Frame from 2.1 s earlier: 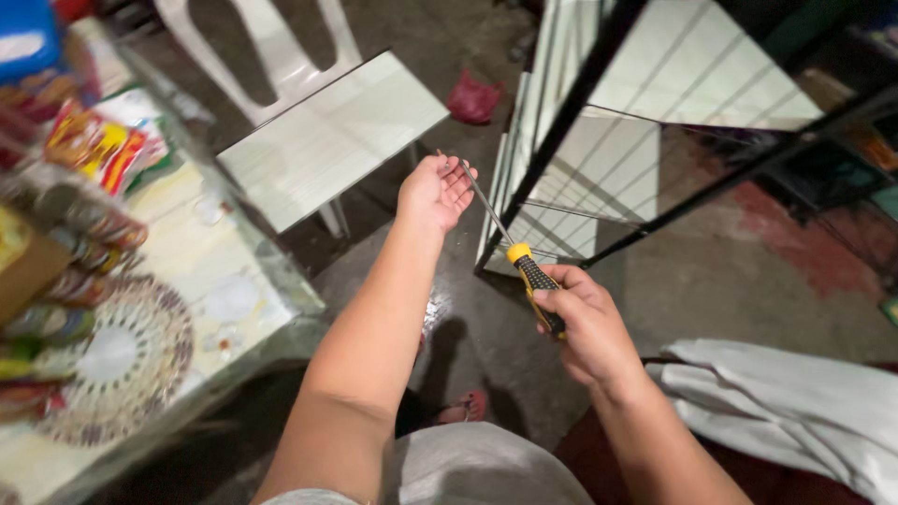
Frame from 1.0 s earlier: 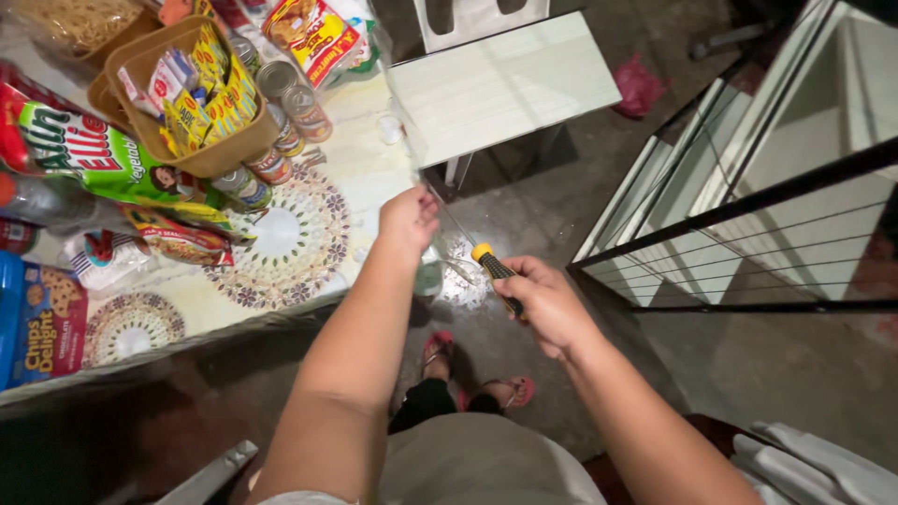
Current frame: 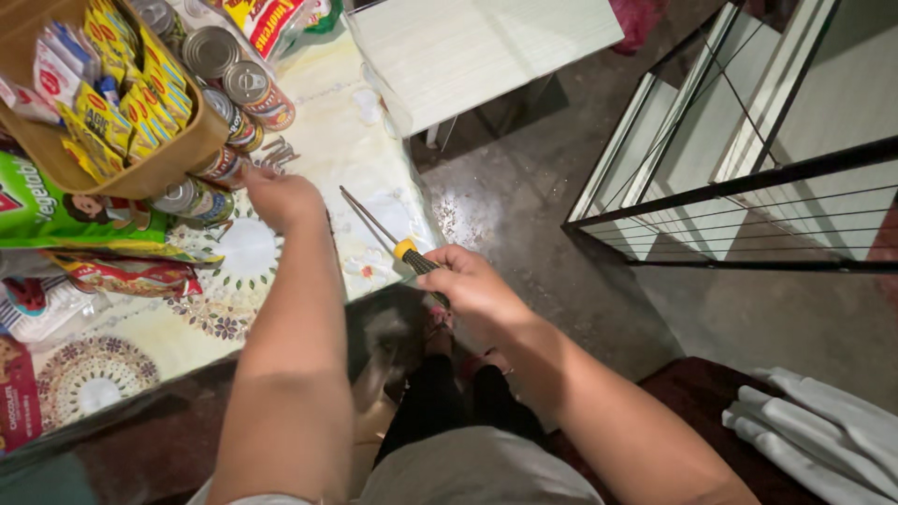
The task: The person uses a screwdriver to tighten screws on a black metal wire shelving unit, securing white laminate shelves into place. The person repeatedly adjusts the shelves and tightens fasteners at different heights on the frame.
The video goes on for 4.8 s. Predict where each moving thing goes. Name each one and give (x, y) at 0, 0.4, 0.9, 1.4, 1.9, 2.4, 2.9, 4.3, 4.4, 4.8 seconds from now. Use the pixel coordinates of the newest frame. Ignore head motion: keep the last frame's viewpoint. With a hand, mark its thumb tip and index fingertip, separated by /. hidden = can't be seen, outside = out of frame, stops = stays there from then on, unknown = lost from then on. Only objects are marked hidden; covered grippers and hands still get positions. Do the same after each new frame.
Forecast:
yellow and black screwdriver: (406, 250) (432, 243) (540, 246) (728, 309) outside outside outside outside outside outside
left hand: (281, 181)/(272, 176) (302, 182)/(284, 172) (450, 165)/(445, 161) (666, 196)/(668, 202) outside/(897, 336) outside outside outside outside outside
right hand: (422, 280)/(419, 267) (451, 277)/(444, 261) (556, 286)/(547, 267) (730, 362)/(722, 335) (881, 465)/(892, 437) outside outside outside outside outside

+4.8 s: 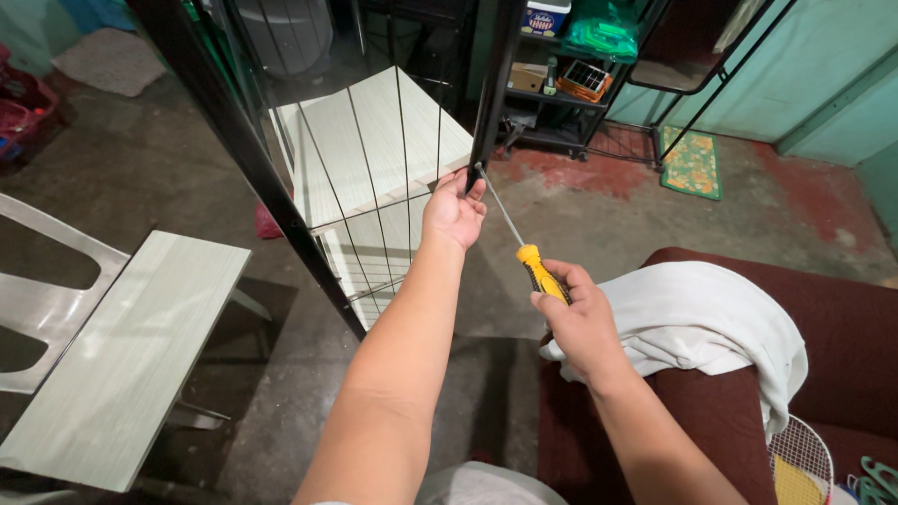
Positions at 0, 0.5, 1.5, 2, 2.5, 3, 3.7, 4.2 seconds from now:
yellow and black screwdriver: (528, 255) (528, 256) (531, 228) (528, 222) (518, 238) (510, 245) (509, 240) (503, 236)
left hand: (463, 172)/(465, 167) (462, 172)/(465, 163) (448, 144)/(462, 155) (447, 151)/(459, 165) (444, 148)/(456, 157) (441, 150)/(455, 155) (436, 142)/(450, 150) (435, 139)/(450, 149)
right hand: (534, 294)/(541, 265) (535, 297)/(541, 268) (550, 263)/(546, 239) (537, 255)/(541, 225) (521, 286)/(532, 243) (520, 285)/(522, 251) (513, 279)/(519, 240) (492, 284)/(503, 244)

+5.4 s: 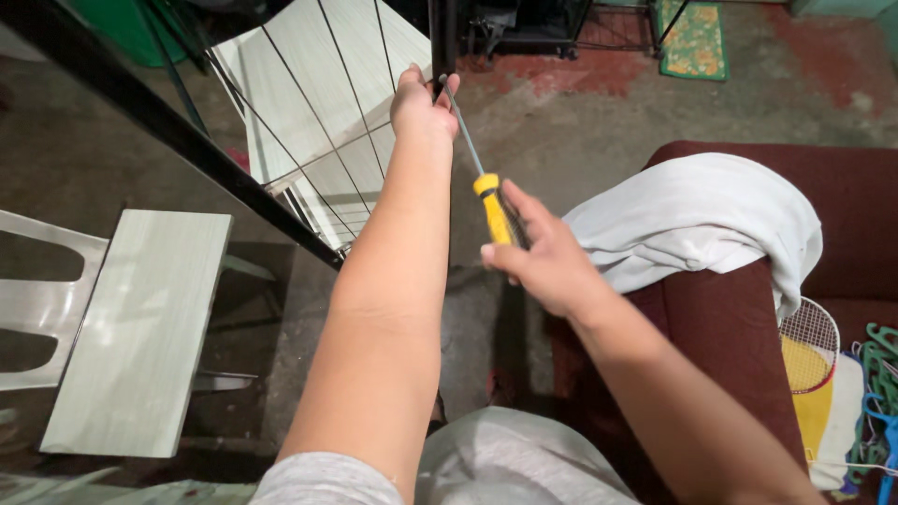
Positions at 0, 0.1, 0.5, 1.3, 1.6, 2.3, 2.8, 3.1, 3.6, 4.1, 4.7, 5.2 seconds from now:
yellow and black screwdriver: (487, 185) (491, 190) (503, 177) (505, 172) (507, 170) (501, 183) (486, 180) (488, 184) (492, 179) stops
white laminate shelf panel: (316, 81) (315, 83) (316, 77) (312, 83) (314, 86) (302, 87) stops
left hand: (408, 64)/(424, 73) (410, 67)/(427, 75) (414, 63)/(430, 68) (410, 69)/(423, 77) (407, 69)/(423, 76) (400, 67)/(424, 73) (399, 70)/(415, 75) (395, 66)/(417, 74) (399, 66)/(413, 75) (397, 67)/(414, 74) (390, 64)/(407, 68) (391, 67)/(406, 68)
right hand: (492, 253)/(505, 193) (492, 239)/(499, 201) (505, 216)/(509, 193) (517, 216)/(515, 185) (525, 192)/(519, 169) (517, 231)/(507, 190) (502, 220)/(496, 186) (496, 236)/(501, 191) (506, 205)/(504, 192) (525, 205)/(516, 181) (502, 211)/(506, 182) (506, 208)/(509, 178)

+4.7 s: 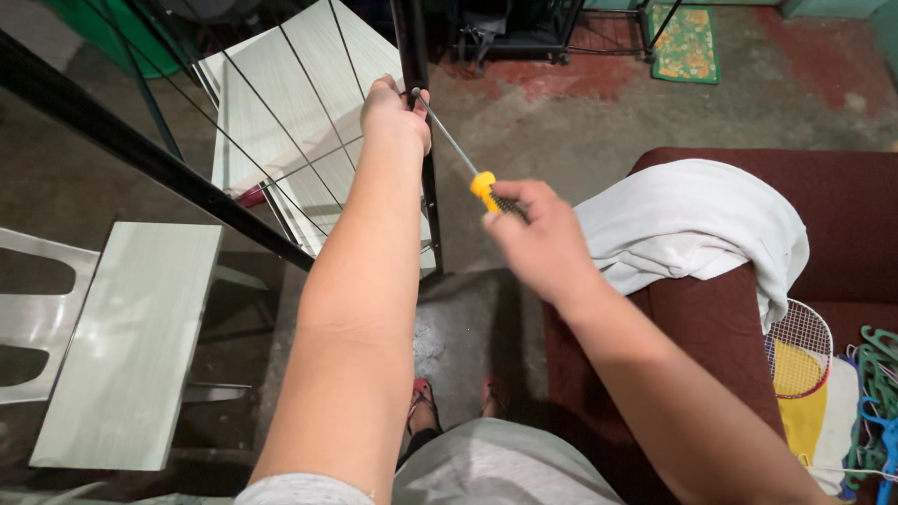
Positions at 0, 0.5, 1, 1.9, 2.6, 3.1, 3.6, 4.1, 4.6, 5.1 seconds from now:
yellow and black screwdriver: (483, 184) (484, 181) (488, 179) (469, 196) (470, 194) (472, 193) (471, 195) (466, 187) (475, 200) (480, 189)
left hand: (384, 75)/(402, 79) (386, 78)/(400, 79) (383, 80)/(399, 84) (382, 77)/(396, 82) (375, 80)/(389, 85) (373, 82)/(384, 86) (375, 80)/(386, 82) (377, 82)/(389, 86) (383, 82)/(394, 89) (384, 89)/(397, 92)
right hand: (494, 218)/(499, 189) (498, 216)/(501, 185) (512, 199)/(513, 169) (489, 225)/(479, 204) (498, 223)/(480, 195) (486, 228)/(478, 192) (480, 234)/(483, 199) (482, 249)/(473, 198) (484, 253)/(486, 204) (497, 218)/(497, 199)

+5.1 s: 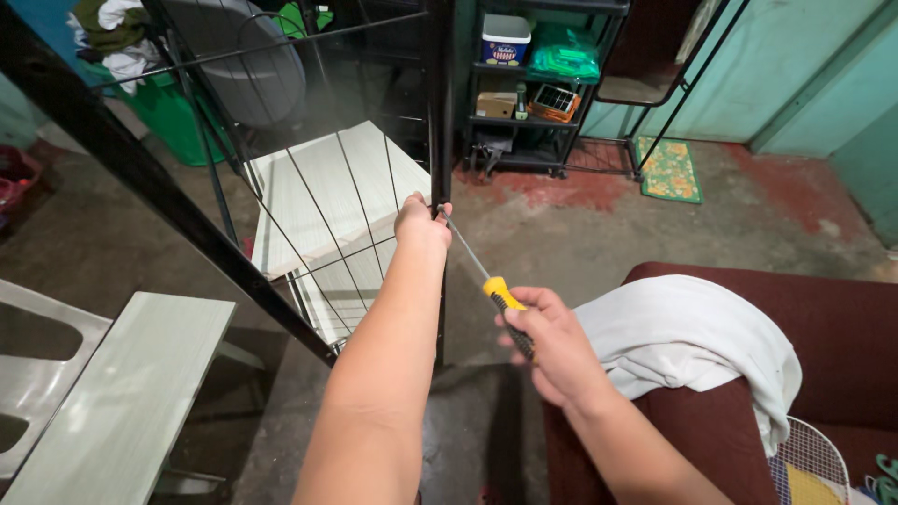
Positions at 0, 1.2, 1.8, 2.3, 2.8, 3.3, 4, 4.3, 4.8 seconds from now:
yellow and black screwdriver: (495, 288) (501, 289) (490, 293) (501, 293) (506, 294) (520, 297) (499, 227) (483, 204) (477, 205)
right hand: (510, 314)/(509, 297) (520, 330)/(512, 295) (519, 323)/(512, 306) (517, 342)/(502, 310) (523, 341)/(508, 313) (538, 339)/(539, 311) (465, 229)/(473, 231) (453, 212)/(453, 214) (449, 211)/(447, 216)

